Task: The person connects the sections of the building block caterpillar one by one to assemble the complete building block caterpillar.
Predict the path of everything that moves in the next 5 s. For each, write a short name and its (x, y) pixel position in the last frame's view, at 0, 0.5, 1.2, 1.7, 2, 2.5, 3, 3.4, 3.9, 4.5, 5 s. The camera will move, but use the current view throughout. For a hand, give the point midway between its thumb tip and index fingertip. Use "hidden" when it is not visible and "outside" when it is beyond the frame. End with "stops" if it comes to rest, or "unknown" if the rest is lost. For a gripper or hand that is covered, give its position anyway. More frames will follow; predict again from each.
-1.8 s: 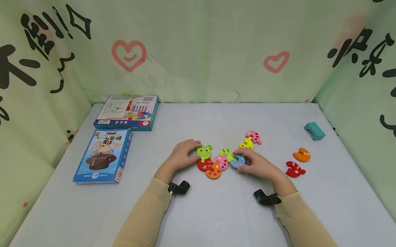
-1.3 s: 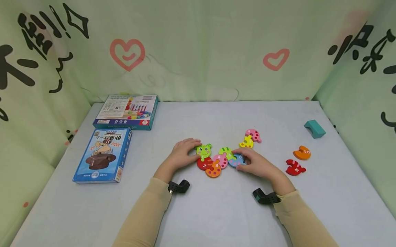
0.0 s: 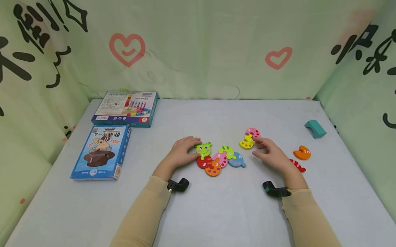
yellow caterpillar piece: (247, 142) (247, 143) (247, 142) (248, 144) (251, 147) (249, 161) (248, 162) stops
right hand: (257, 145) (252, 141) (249, 141) (249, 143) (249, 144) (247, 158) (245, 162) (243, 164) (244, 164) (244, 164) (248, 160)

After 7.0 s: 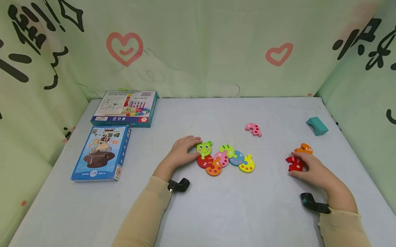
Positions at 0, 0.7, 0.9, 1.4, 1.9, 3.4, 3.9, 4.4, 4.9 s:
red caterpillar piece: (295, 163) (278, 154) (267, 152) (253, 154) stops
pink caterpillar piece: (254, 129) (254, 129) (254, 129) (254, 129) (254, 129) (254, 129) (253, 128) (254, 128) (259, 139)
right hand: (292, 162) (277, 154) (266, 153) (255, 154) (254, 155) (263, 133) (258, 129) (257, 128) (259, 139)

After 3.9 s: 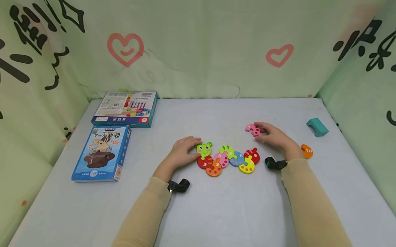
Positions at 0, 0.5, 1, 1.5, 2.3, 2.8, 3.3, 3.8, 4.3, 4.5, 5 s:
pink caterpillar piece: (254, 129) (254, 129) (259, 140) (260, 146) (258, 147) stops
orange caterpillar tail piece: (307, 151) (307, 151) (307, 151) (307, 151) (307, 151) (307, 151) (307, 151) (307, 151) (304, 153) (304, 154) (296, 151)
right hand: (258, 130) (257, 129) (259, 139) (260, 146) (259, 146) (259, 146) (278, 138) (298, 149) (302, 153) (302, 154) (294, 151)

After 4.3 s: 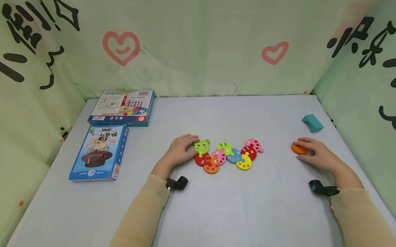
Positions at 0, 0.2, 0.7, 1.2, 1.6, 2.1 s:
orange caterpillar tail piece: (299, 149) (300, 150) (292, 147) (271, 149) (266, 151) (265, 151)
right hand: (298, 150) (298, 150) (290, 148) (271, 148) (265, 151) (264, 151)

